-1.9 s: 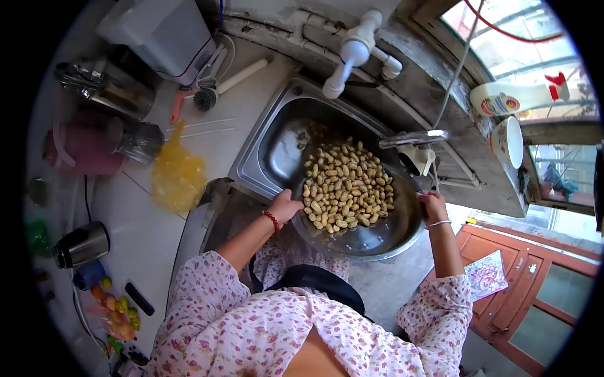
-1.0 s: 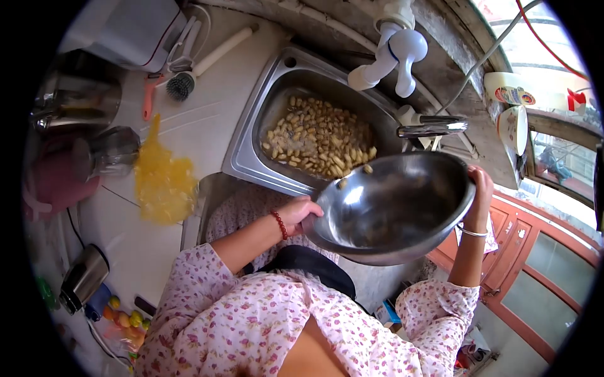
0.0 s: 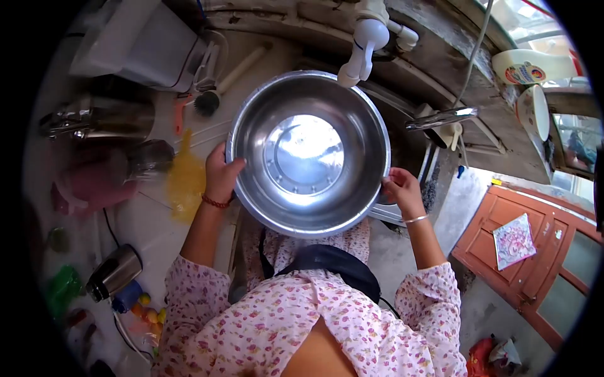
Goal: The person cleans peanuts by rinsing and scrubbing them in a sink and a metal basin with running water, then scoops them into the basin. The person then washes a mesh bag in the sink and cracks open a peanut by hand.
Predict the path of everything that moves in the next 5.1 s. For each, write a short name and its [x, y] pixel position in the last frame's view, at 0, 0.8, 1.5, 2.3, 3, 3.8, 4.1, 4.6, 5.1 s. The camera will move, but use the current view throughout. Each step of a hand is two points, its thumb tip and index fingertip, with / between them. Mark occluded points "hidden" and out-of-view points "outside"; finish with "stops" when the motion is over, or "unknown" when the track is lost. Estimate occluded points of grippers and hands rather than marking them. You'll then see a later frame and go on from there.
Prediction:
stainless steel basin: [308, 154] [312, 165] [308, 144] [344, 146] [335, 139] [325, 148] [329, 134] [329, 136] [344, 172]
left hand: [242, 159]/[243, 143] [256, 173]/[252, 155] [247, 168]/[244, 148] [295, 163]/[292, 134] [350, 146]/[356, 124] [300, 139]/[303, 116] [378, 152]/[381, 141] [266, 125]/[263, 90] [284, 154]/[277, 147]
right hand: [385, 178]/[385, 174] [339, 59]/[390, 57] [400, 155]/[406, 146] [398, 184]/[398, 185] [381, 187]/[381, 188] [372, 190]/[374, 194] [373, 180]/[376, 185] [374, 181]/[373, 182] [397, 209]/[398, 212]

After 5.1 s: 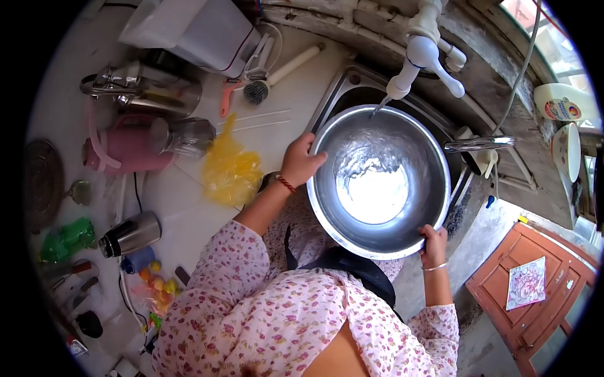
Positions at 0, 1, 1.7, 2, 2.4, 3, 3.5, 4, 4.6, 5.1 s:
stainless steel basin: [378, 182] [365, 168] [340, 170] [326, 128] [304, 105] [298, 102] stops
pile of peanuts in shells: hidden [406, 156] [406, 156] [406, 156] [406, 156] [406, 156] [381, 151] [389, 150] [398, 145] [390, 151]
left hand: [324, 154]/[318, 145] [387, 93]/[376, 100] [362, 95]/[347, 106] [250, 106]/[248, 108] [238, 100]/[230, 89] [375, 176]/[381, 171] [368, 120]/[362, 120] [374, 114]/[378, 111] [389, 135]/[397, 132] [281, 96]/[280, 89]
right hand: [423, 227]/[423, 230] [380, 214]/[381, 218] [356, 217]/[353, 220] [375, 164]/[377, 162] [343, 140]/[350, 146] [380, 148]/[371, 157] [403, 135]/[413, 136] [380, 116]/[380, 114] [390, 143]/[387, 139] [351, 122]/[352, 110]

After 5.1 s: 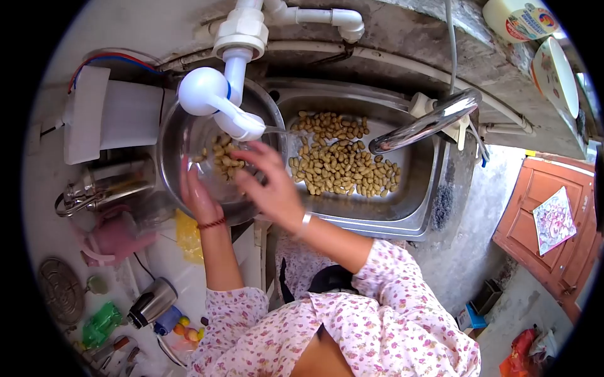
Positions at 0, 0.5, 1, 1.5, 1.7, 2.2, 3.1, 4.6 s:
pile of peanuts in shells: [342, 160] [342, 160] [336, 145] [237, 173] [225, 163] [232, 163] stops
left hand: [187, 166]/[187, 157] [304, 148]/[292, 146] [327, 153]/[331, 157] [213, 177]/[224, 165] [189, 170]/[197, 160] [322, 168]/[318, 157] [327, 154]/[332, 151] [332, 167]/[330, 165]
right hand: [241, 174]/[241, 158] [376, 159]/[386, 160] [342, 155]/[338, 156] [235, 180]/[239, 163] [215, 173]/[221, 155] [375, 144]/[385, 139] [337, 159]/[345, 150] [335, 173]/[337, 164]

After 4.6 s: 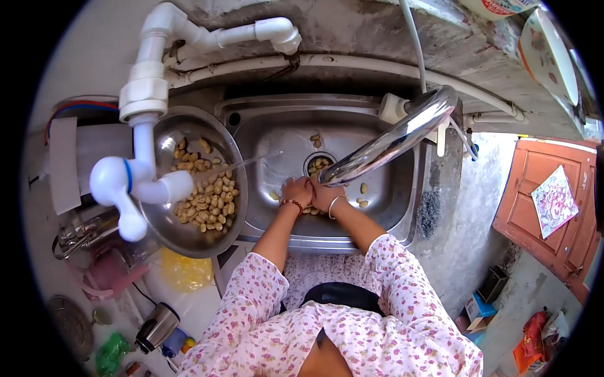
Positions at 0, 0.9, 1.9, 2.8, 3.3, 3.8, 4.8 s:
left hand: [309, 182]/[307, 179] [168, 232]/[176, 221] [285, 185]/[275, 183] [191, 222]/[200, 210] [230, 238]/[232, 233] [315, 170]/[318, 160] [328, 203]/[329, 187]
right hand: [311, 189]/[313, 179] [180, 238]/[178, 225] [358, 175]/[359, 177] [202, 218]/[203, 199] [300, 150]/[304, 144] [333, 198]/[328, 191] [334, 200]/[334, 183]

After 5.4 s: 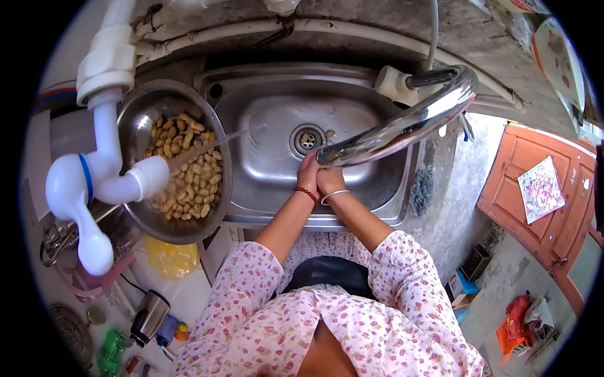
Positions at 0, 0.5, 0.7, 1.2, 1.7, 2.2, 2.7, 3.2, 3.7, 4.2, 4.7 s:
stainless steel basin: [173, 160] [173, 160] [173, 160] [173, 160] [173, 160] [173, 160] [173, 160] [169, 162] [230, 160] [285, 150] [284, 151]
pile of peanuts in shells: [185, 168] [185, 168] [185, 168] [185, 168] [185, 168] [185, 168] [185, 168] [185, 168] [222, 180] [277, 162] [273, 166]
left hand: [318, 154]/[319, 151] [146, 204]/[149, 185] [135, 213]/[128, 195] [309, 137]/[307, 135] [311, 142]/[310, 140] [313, 145]/[310, 146] [178, 202]/[176, 193] [126, 209]/[120, 209] [145, 202]/[144, 204] [209, 170]/[204, 174] [206, 175]/[203, 179]
right hand: [317, 168]/[320, 164] [176, 222]/[164, 187] [220, 205]/[212, 190] [320, 154]/[323, 146] [328, 166]/[331, 159] [336, 177]/[334, 174] [311, 189]/[313, 182] [219, 147]/[231, 129] [318, 151]/[325, 137] [358, 148]/[365, 138] [358, 154]/[366, 139]

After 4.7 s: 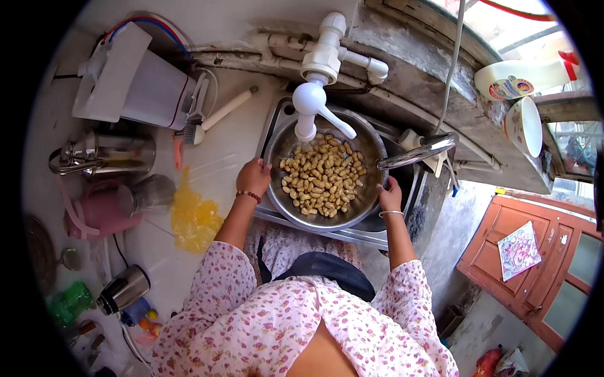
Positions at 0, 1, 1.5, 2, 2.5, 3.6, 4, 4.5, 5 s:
pile of peanuts in shells: [323, 175] [346, 183] [346, 183] [343, 174] [333, 169] [321, 171] [330, 181] stops
white plastic tap handle: [315, 104] [315, 104] [315, 104] [333, 102] [319, 100] stops
left hand: [269, 166]/[263, 169] [303, 125]/[331, 120] [272, 130]/[278, 119] [361, 121]/[354, 100] [279, 156]/[265, 142] [273, 155]/[261, 144] [287, 138]/[289, 128] [314, 117]/[323, 120] [303, 115]/[325, 106]
right hand: [377, 185]/[384, 177] [318, 120]/[301, 130] [323, 149]/[328, 146] [304, 193]/[308, 168] [322, 192]/[327, 167] [315, 166]/[319, 159] [317, 123]/[303, 123] [410, 93]/[394, 91] [299, 160]/[304, 110]

